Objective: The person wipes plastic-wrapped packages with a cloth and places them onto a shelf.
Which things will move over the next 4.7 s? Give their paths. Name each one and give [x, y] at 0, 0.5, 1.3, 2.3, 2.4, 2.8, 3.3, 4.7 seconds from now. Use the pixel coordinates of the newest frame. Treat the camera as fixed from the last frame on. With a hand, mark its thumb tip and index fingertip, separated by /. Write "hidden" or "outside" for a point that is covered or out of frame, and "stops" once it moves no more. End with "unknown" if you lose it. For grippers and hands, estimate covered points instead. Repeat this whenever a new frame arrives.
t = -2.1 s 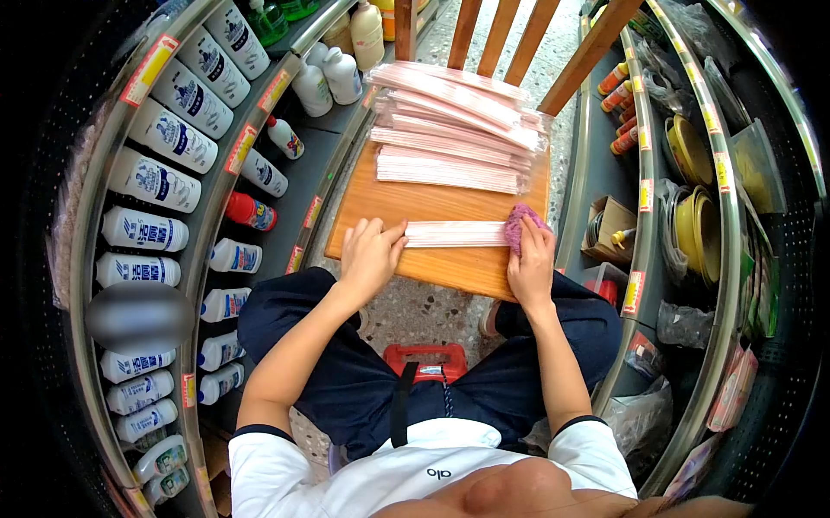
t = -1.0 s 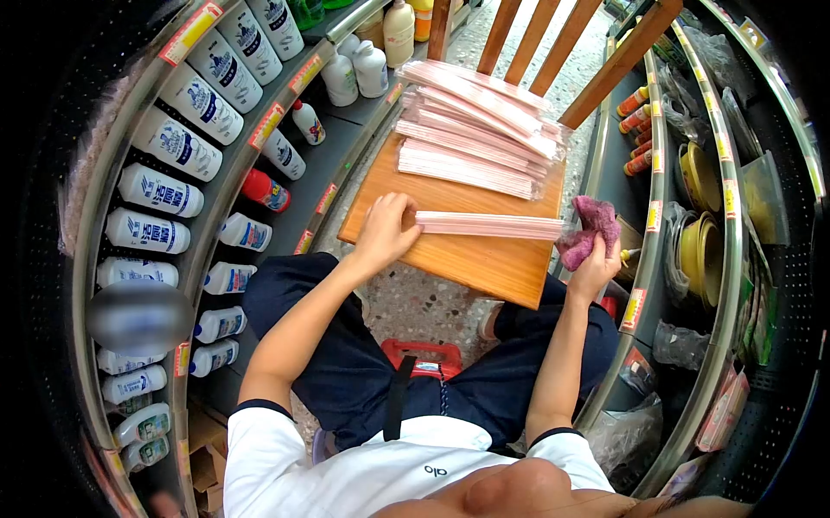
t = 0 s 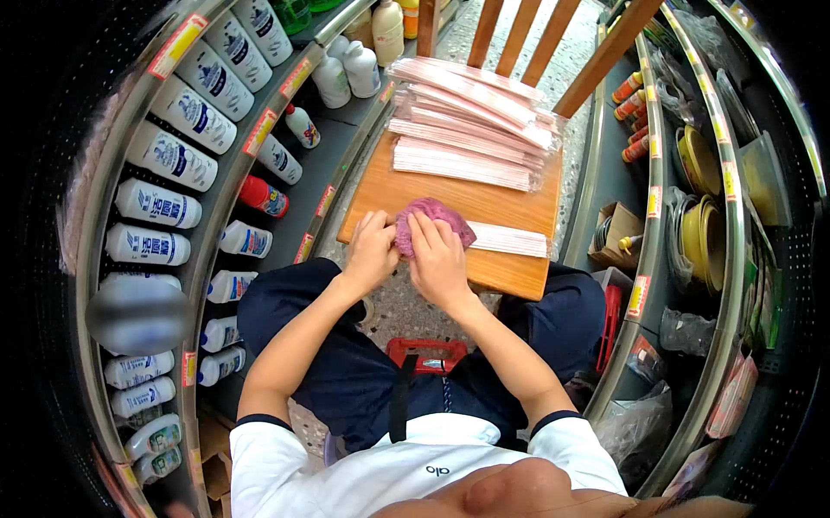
purple cloth: [433, 223] [489, 229] [558, 248] [570, 184] [570, 180] [518, 174] [509, 171] [519, 173]
plastic-wrapped pack of straws: [482, 237] [459, 231] [479, 236] [480, 220] [460, 204] [136, 180] [41, 290] [60, 262]
left hand: [402, 240]/[397, 234] [408, 236]/[409, 219] [407, 237]/[407, 216] [427, 231]/[423, 216] [406, 228]/[401, 212] [158, 260]/[145, 248] [49, 291]/[58, 300] [60, 247]/[61, 253]
right hand: [418, 254]/[414, 218] [482, 257]/[482, 223] [558, 250]/[561, 234] [595, 178]/[577, 160] [596, 175]/[577, 157] [542, 162]/[522, 153] [536, 156]/[513, 149] [544, 160]/[521, 150]

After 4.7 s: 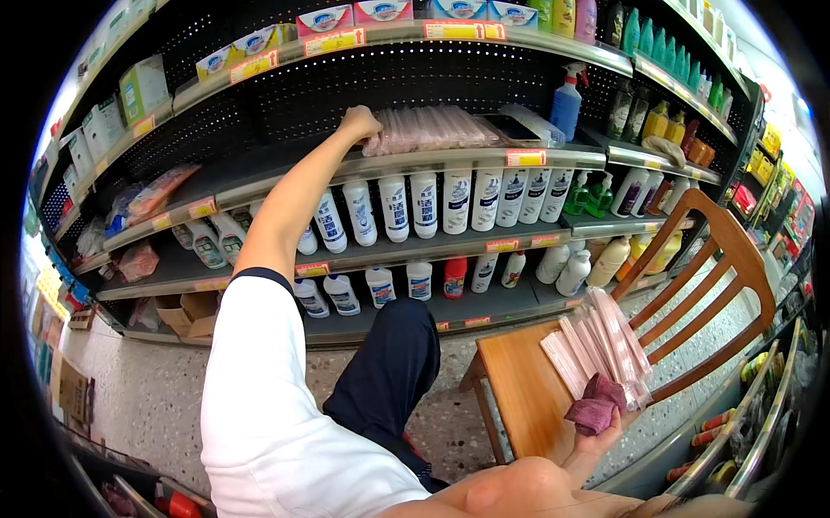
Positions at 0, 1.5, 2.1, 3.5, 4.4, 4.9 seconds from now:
purple cloth: [597, 404] [596, 406] [597, 405] [581, 390] [568, 389] [553, 373]
left hand: [374, 129]/[367, 129] [363, 131]/[369, 130] [482, 190]/[486, 181] [544, 387]/[574, 388] [556, 372]/[570, 343] [554, 337]/[562, 343]
right hand: [616, 407]/[610, 392] [616, 407]/[611, 392] [614, 407]/[608, 394] [592, 390]/[591, 381] [589, 390]/[581, 376] [574, 380]/[571, 369]

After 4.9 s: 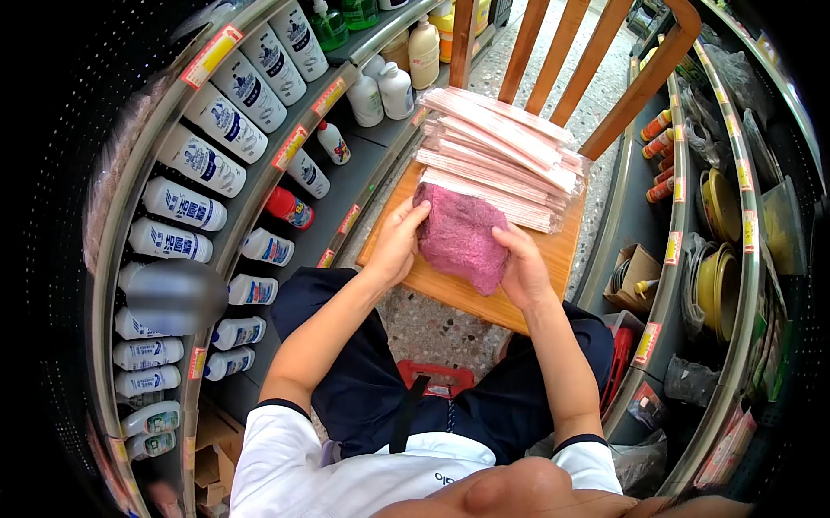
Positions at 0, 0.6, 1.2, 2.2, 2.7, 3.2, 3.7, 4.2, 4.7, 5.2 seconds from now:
purple cloth: [462, 236] [440, 253] [456, 248] [475, 293] [475, 286] [472, 278] [476, 269] [476, 269] [506, 275] [519, 272]
left hand: [424, 197]/[440, 192] [419, 200]/[435, 204] [450, 219]/[467, 218] [419, 329]/[427, 319] [424, 317]/[431, 307] [422, 254]/[408, 235] [426, 241]/[409, 218] [414, 302]/[432, 276] [477, 271]/[488, 261] [496, 300]/[511, 293]
right hand: [494, 226]/[478, 211] [468, 256]/[468, 247] [460, 251]/[470, 235] [522, 334]/[515, 328] [518, 321]/[514, 315] [525, 275]/[539, 258] [530, 265]/[541, 248] [534, 267]/[544, 256] [550, 247]/[555, 239] [560, 259]/[566, 245]

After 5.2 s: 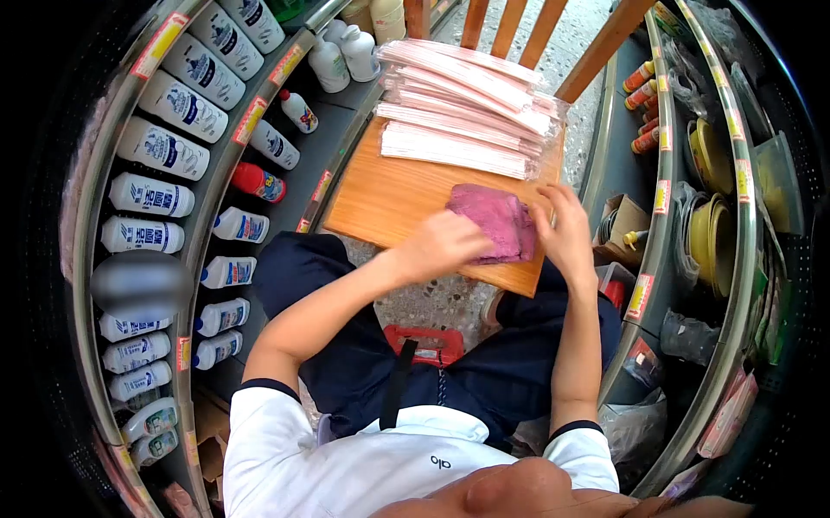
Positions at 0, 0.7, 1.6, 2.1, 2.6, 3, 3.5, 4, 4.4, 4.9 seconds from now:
purple cloth: [493, 221] [479, 235] [479, 224] [533, 209] [524, 209] [355, 222] [382, 223] [463, 231] [506, 236] [546, 242]
plastic-wrapped pack of straws: [458, 73] [458, 73] [458, 70] [430, 115] [437, 220] [439, 225] [444, 226] [433, 223] [434, 223] [444, 224]
left hand: [471, 252]/[486, 244] [394, 91]/[384, 67] [397, 60]/[375, 53] [353, 107]/[340, 99] [372, 232]/[359, 197] [355, 246]/[352, 242] [353, 245]/[357, 231] [356, 241]/[360, 226] [367, 230]/[357, 230] [371, 220]/[369, 197]
right hand: [538, 205]/[543, 190] [481, 234]/[496, 209] [477, 221]/[484, 212] [556, 202]/[533, 165] [528, 201]/[539, 177] [369, 233]/[355, 204] [400, 246]/[382, 216] [474, 251]/[462, 219] [512, 253]/[507, 222] [544, 252]/[550, 229]

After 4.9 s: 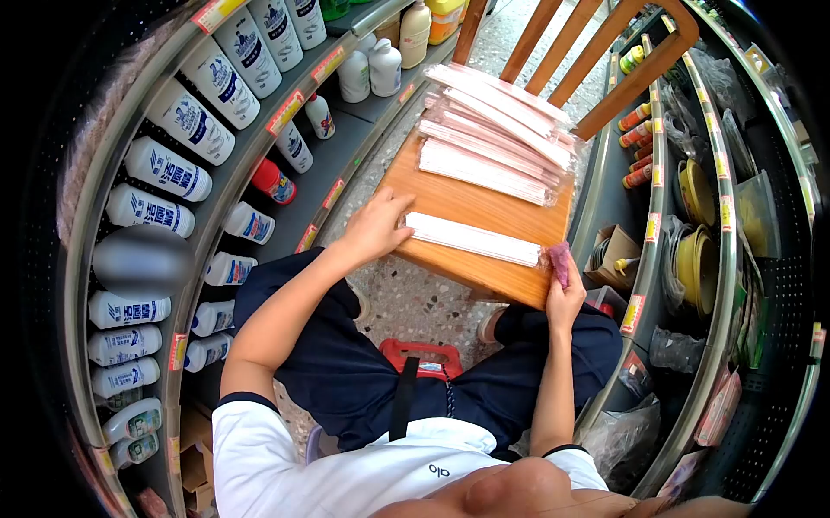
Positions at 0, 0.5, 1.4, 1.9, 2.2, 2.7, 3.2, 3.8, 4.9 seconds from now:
purple cloth: [560, 262] [583, 272] [442, 229] [499, 251] [529, 262] [552, 269] [575, 283] [599, 240] [477, 199]
plastic-wrapped pack of straws: [473, 240] [488, 244] [493, 252] [477, 244] [488, 249] [492, 251] [491, 263] [501, 262] hidden
left hand: [409, 229]/[408, 206] [422, 225]/[424, 221] [417, 236]/[415, 231] [429, 231]/[433, 216] [428, 231]/[432, 215] [429, 233]/[432, 218] [424, 261]/[419, 245] [433, 267]/[442, 250] [54, 319]/[59, 297]
right hand: [558, 271]/[564, 250] [589, 271]/[589, 263] [437, 249]/[441, 215] [501, 278]/[505, 243] [529, 286]/[538, 255] [549, 287]/[560, 260] [580, 276]/[582, 266] [605, 235]/[602, 224] [482, 192]/[470, 180]

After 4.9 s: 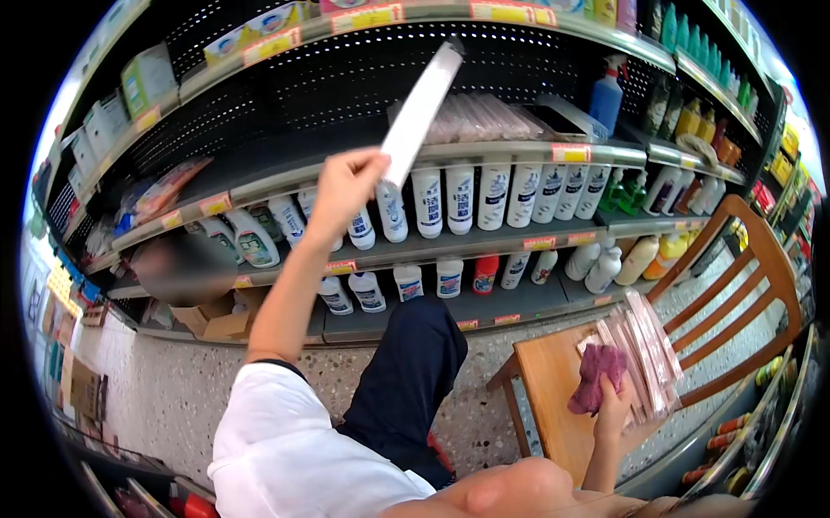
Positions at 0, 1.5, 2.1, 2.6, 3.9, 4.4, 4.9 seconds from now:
purple cloth: [598, 377] [602, 393] [631, 415] [631, 414] [574, 392] [607, 421] [620, 438]
plastic-wrapped pack of straws: [419, 114] [399, 125] [432, 137] hidden hidden hidden hidden
plastic-wrapped pack of straws: [589, 352] [589, 352] [589, 352] [607, 374] [596, 415] [585, 408] [587, 410]
left hand: [387, 159]/[394, 158] [401, 123]/[389, 134] [573, 281]/[581, 270] [576, 356]/[589, 347] [548, 379]/[555, 372] stops
right hand: [604, 375]/[603, 364] [606, 392]/[605, 384] [636, 414]/[638, 407] [634, 412]/[636, 406] [562, 407]/[579, 386] [595, 435]/[612, 417] [614, 449]/[630, 435]

